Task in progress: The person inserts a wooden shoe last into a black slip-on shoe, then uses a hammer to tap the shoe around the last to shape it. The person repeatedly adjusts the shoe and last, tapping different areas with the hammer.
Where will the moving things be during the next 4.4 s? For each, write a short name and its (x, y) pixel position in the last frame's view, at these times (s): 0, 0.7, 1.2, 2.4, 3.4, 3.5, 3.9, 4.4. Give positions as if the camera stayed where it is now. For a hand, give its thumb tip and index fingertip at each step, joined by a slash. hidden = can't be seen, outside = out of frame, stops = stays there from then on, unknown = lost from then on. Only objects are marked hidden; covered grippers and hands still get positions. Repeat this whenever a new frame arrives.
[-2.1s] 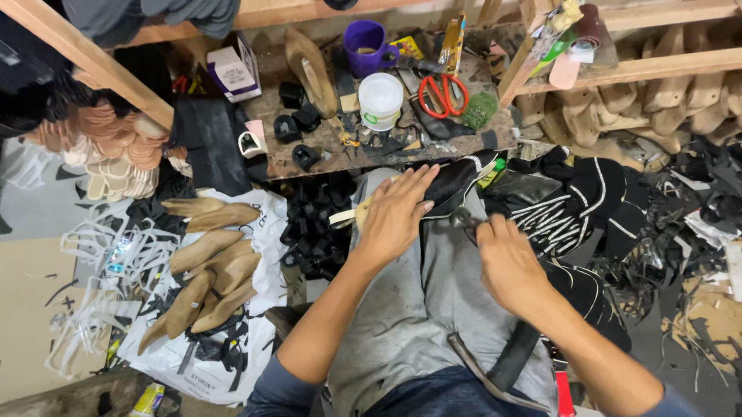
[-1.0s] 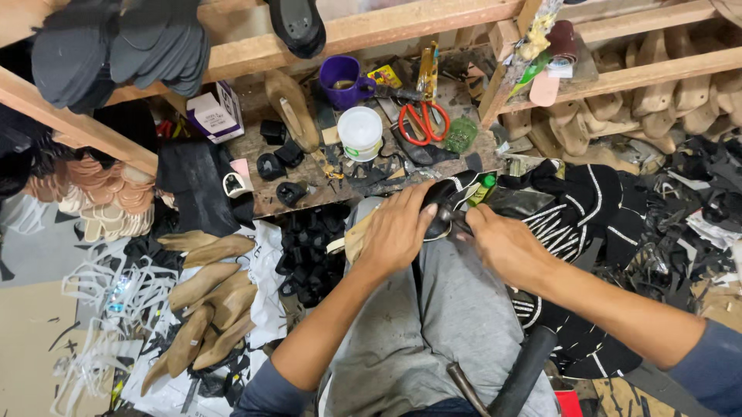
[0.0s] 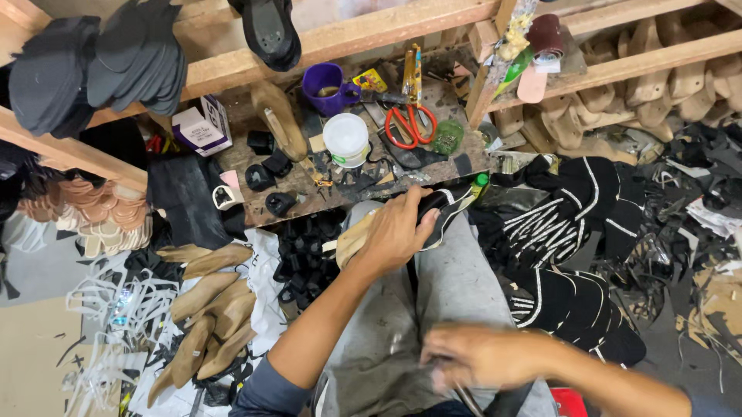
black shoe on wooden last: (415, 220) (404, 235) (408, 229) (410, 226) (380, 256) (384, 262) (381, 268) (374, 275)
black-handled metal pincers: (436, 364) outside outside outside outside outside (432, 344) (402, 320)
cobbler's hammer with black handle: (503, 402) (569, 282) (512, 253) (427, 255) outside stops
left hand: (436, 214)/(427, 192) (402, 256)/(415, 207) (405, 246)/(416, 203) (391, 262)/(384, 215) (359, 277)/(337, 249) (364, 294)/(348, 267) (374, 305)/(369, 258) (350, 321)/(356, 278)
right hand: (442, 377)/(440, 352) (547, 314)/(553, 284) (463, 253)/(476, 238) (417, 278)/(426, 267) outside outside (415, 340)/(410, 333) (384, 337)/(395, 328)

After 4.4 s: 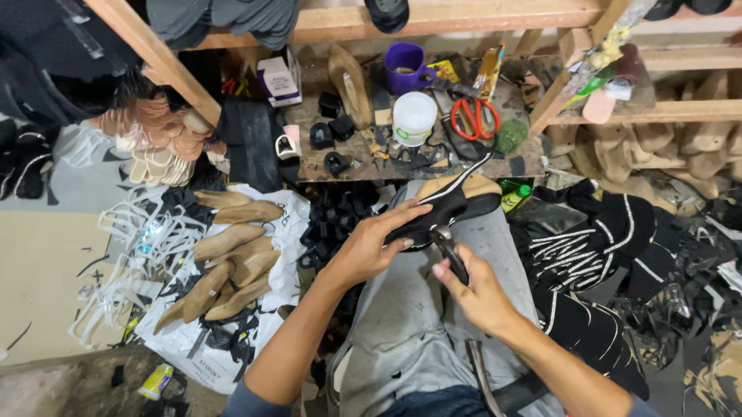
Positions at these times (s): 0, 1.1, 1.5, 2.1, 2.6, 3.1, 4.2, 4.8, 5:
black shoe on wooden last: (443, 206) (454, 202) (456, 194) (459, 187) (462, 201) (464, 206) (465, 206) (458, 211) (442, 212)
black-handled metal pincers: (452, 257) (449, 248) (452, 239) (422, 359) (416, 356) stops
cobbler's hammer with black handle: (510, 394) (510, 394) (510, 394) (510, 394) (520, 388) (627, 280) (468, 247) (463, 287) (502, 364)
left hand: (408, 245)/(428, 204) (435, 221)/(435, 192) (438, 213)/(438, 185) (448, 208)/(443, 179) (435, 238)/(431, 197) (439, 241)/(440, 207) (439, 242)/(441, 214) (432, 248)/(430, 207) (406, 248)/(417, 205)
right hand: (434, 266)/(443, 264) (465, 271)/(465, 254) (465, 257)/(468, 242) (450, 366)/(440, 340) (546, 404)/(518, 358) (581, 287)/(561, 260) (465, 265)/(482, 251) (473, 307)/(479, 291) (513, 341)/(517, 347)

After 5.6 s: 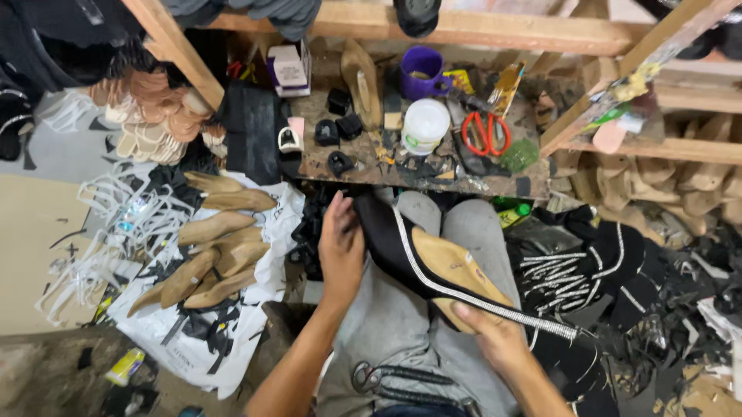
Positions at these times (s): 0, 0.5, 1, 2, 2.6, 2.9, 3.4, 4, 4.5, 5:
black shoe on wooden last: (427, 259) (436, 258) (451, 248) (363, 194) (506, 199) (524, 193) (536, 200) (513, 211) (518, 215) (530, 212)
black-handled metal pincers: (401, 381) (401, 381) (401, 381) (405, 391) (609, 289) (610, 250) (592, 193) (588, 248) (591, 258) (578, 243)
cobbler's hammer with black handle: (533, 406) (575, 415) stops
left hand: (363, 226)/(357, 196) (386, 173)/(451, 175) (404, 196)/(435, 179) (341, 164)/(337, 155) (521, 212)/(519, 166) (536, 197)/(533, 161) (530, 191)/(541, 155) (519, 212)/(526, 176) (528, 235)/(539, 182) (533, 224)/(566, 177)
right hand: (455, 308)/(449, 285) (427, 327)/(469, 281) (509, 298)/(455, 279) (421, 402)/(423, 378) (578, 329)/(589, 308) (569, 255)/(598, 256) (552, 194)/(575, 184) (565, 252)/(576, 251) (573, 248)/(559, 263) (573, 242)/(554, 251)

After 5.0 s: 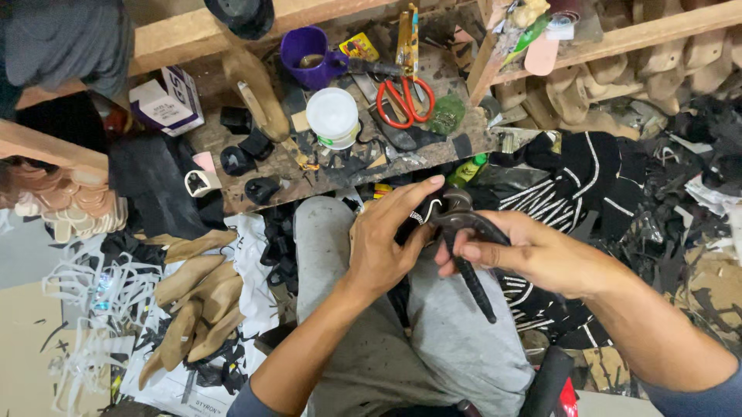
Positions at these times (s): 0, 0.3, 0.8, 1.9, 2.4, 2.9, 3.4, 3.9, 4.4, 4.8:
black shoe on wooden last: (417, 220) (415, 214) (399, 247) (403, 246) (410, 246) (412, 243) (424, 245) (423, 267) (407, 329) (406, 335)
black-handled metal pincers: (473, 243) (459, 244) (435, 257) (449, 238) (457, 239) (466, 241) (479, 239) (440, 327) outside outside
cobbler's hammer with black handle: (545, 387) (545, 387) (545, 387) (545, 387) (545, 387) (545, 387) (545, 387) (545, 387) outside outside
left hand: (430, 227)/(437, 174) (428, 223)/(422, 167) (408, 256)/(405, 201) (408, 225)/(415, 198) (417, 221)/(425, 196) (423, 228)/(429, 206) (433, 231)/(437, 210) (440, 236)/(452, 210) (396, 261)/(416, 244) (394, 271)/(416, 250)
right hand: (469, 242)/(457, 252) (438, 244)/(439, 247) (447, 278)/(456, 261) (450, 260)/(462, 242) (446, 261)/(466, 244) (458, 265)/(463, 251) (469, 264)/(467, 258) (441, 370)/(452, 356) outside outside

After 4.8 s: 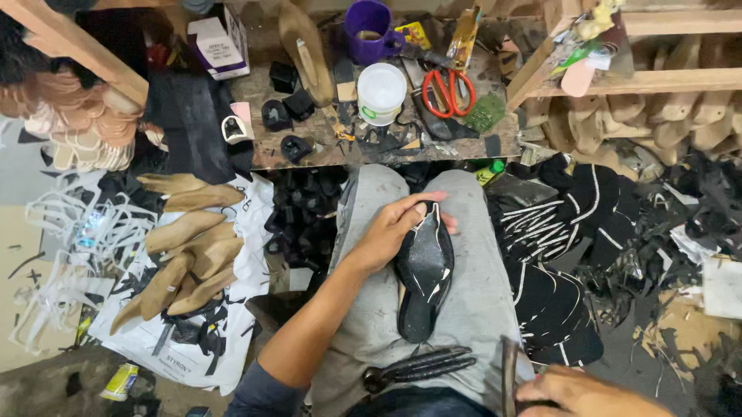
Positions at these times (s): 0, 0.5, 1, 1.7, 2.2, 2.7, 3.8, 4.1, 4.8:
black shoe on wooden last: (423, 269) (433, 270) (428, 265) (428, 295) (430, 295) (426, 298) (421, 211) (438, 178) (456, 219)
black-handled metal pincers: (417, 368) (417, 368) (417, 368) (417, 368) (417, 368) (417, 368) (417, 368) (403, 364) (496, 256)
cobbler's hammer with black handle: (519, 392) (514, 218) (510, 204) (464, 258) (537, 285) (486, 296) outside stops
left hand: (424, 209)/(445, 197) (437, 208)/(459, 202) (424, 188)/(446, 195) (446, 252)/(448, 229) (448, 257)/(452, 237) (438, 268)/(435, 240) (440, 204)/(425, 168) (449, 161)/(432, 129) (437, 208)/(450, 172)
right hand: (543, 410)/(522, 384) (457, 228)/(458, 204) (442, 213)/(422, 195) (460, 283)/(460, 265) (503, 280)/(500, 277) (479, 322)/(480, 301) (462, 270)/(465, 253) (409, 362)/(406, 345) (482, 281)/(478, 269)

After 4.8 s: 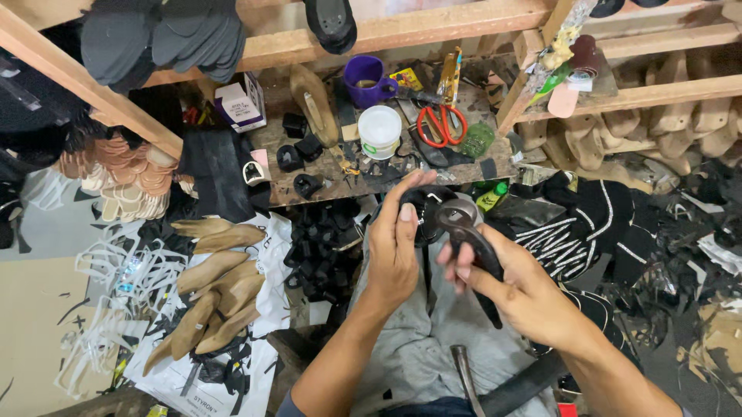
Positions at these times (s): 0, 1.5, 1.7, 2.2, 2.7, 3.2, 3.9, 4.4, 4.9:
black shoe on wooden last: (427, 213) (413, 198) (406, 203) (393, 200) (431, 217) (423, 225) (419, 220) (422, 228) (425, 235)
black-handled metal pincers: (473, 249) (468, 179) (442, 169) (426, 177) (468, 247) (449, 237) (440, 217) (439, 232) (441, 246)
left hand: (407, 204)/(418, 174) (387, 184)/(395, 157) (394, 192)/(396, 170) (384, 204)/(371, 195) (411, 204)/(430, 178) (404, 217)/(421, 190) (404, 218)/(405, 161) (403, 228)/(404, 166) (409, 233)/(404, 170)
right hand: (462, 273)/(458, 263) (433, 204)/(456, 187) (422, 190)/(437, 177) (405, 197)/(418, 183) (475, 276)/(464, 263) (464, 266)/(472, 242) (476, 245)/(467, 222) (472, 257)/(468, 240) (453, 273)/(459, 258)

